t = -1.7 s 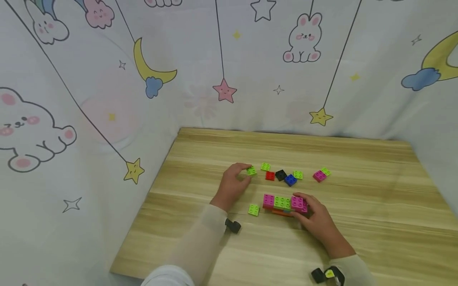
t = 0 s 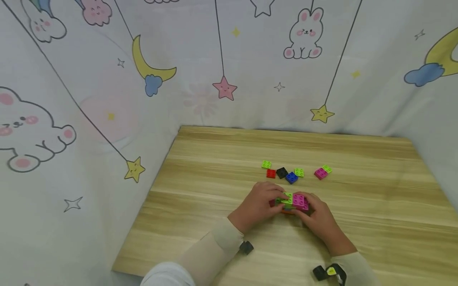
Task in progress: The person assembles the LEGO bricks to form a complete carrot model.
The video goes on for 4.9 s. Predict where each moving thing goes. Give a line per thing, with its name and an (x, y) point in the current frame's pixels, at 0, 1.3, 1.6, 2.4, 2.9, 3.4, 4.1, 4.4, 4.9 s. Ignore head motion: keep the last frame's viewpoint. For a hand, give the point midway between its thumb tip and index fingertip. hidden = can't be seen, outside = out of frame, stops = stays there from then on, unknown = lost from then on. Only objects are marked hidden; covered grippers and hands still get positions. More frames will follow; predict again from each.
black LEGO brick: (282, 172) (282, 172) (282, 172) (277, 171) (275, 194) stops
left hand: (281, 202) (257, 169) (272, 169) (272, 171) (269, 193) (272, 197) (273, 199) (273, 199) (274, 195)

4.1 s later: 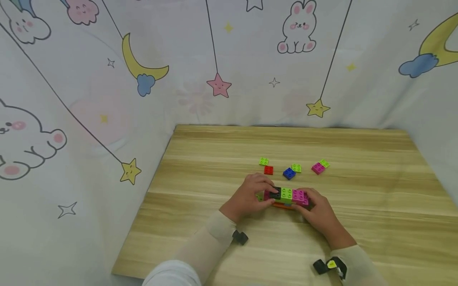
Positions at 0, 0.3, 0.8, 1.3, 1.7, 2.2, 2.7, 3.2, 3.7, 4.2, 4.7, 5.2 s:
magenta LEGO brick: (318, 168) (318, 168) (318, 168) (318, 168) (318, 170) (307, 183) (299, 190) (295, 191) (294, 191) (293, 191) (293, 191) (295, 196)
left hand: (271, 196) (271, 195) (272, 192) (272, 194) (272, 194) (272, 194) (272, 194) (272, 194) (272, 194) (272, 193) (272, 194) (267, 173)
right hand: (288, 197) (288, 197) (290, 195) (312, 168) (312, 169) (302, 183) (292, 192) (288, 192) (286, 193) (287, 192) (286, 192) (287, 198)

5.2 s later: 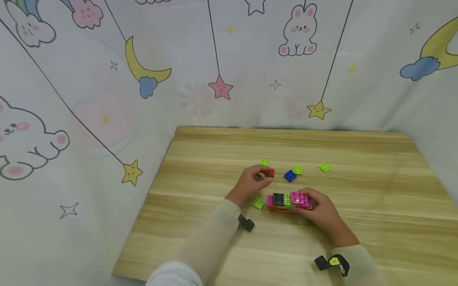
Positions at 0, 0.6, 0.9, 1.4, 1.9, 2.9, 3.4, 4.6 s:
blue LEGO brick: (290, 176) (290, 176) (290, 179) (277, 176) (281, 191) stops
left hand: (268, 175) (286, 176) (285, 178) (272, 177) (277, 195) (278, 197) (278, 198) (272, 197)
right hand: (288, 200) (289, 202) (289, 202) (290, 198) (289, 197) (287, 198) (287, 198) (319, 166)

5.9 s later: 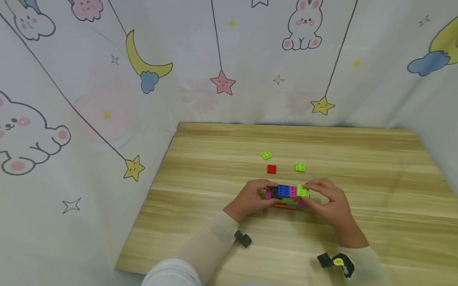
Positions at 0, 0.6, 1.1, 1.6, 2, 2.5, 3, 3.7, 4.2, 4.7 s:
red LEGO brick: (272, 169) (272, 169) (272, 169) (272, 169) (272, 169) (271, 168) (272, 172) (278, 187) stops
left hand: (274, 194) (275, 194) (275, 194) (275, 193) (266, 170) (269, 168) (268, 172) (277, 191) stops
right hand: (298, 192) (297, 192) (294, 192) (290, 193) stops

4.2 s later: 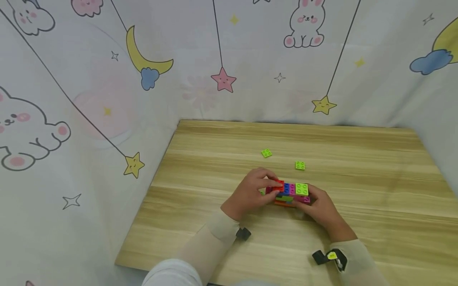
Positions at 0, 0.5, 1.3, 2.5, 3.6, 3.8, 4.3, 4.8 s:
lime green LEGO plate: (262, 191) (262, 191) (262, 197) (292, 186) stops
left hand: (276, 189) (275, 190) (259, 197) (288, 186) (288, 189) (287, 189) (284, 187) (271, 193)
right hand: (287, 193) (287, 193) (291, 192) (290, 191) (290, 191) (290, 191) (290, 192) (305, 173)

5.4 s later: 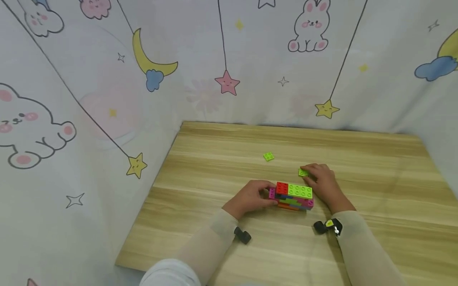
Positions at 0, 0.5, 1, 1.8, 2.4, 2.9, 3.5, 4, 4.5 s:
lime green LEGO plate: (303, 172) (319, 180) (314, 190) stops
left hand: (274, 197) (273, 196) (273, 196) (273, 196) (273, 196) (273, 196) (274, 196) (263, 161) (264, 157)
right hand: (297, 172) (312, 180) (309, 193) (306, 193) (303, 195) (302, 195) (295, 196) stops

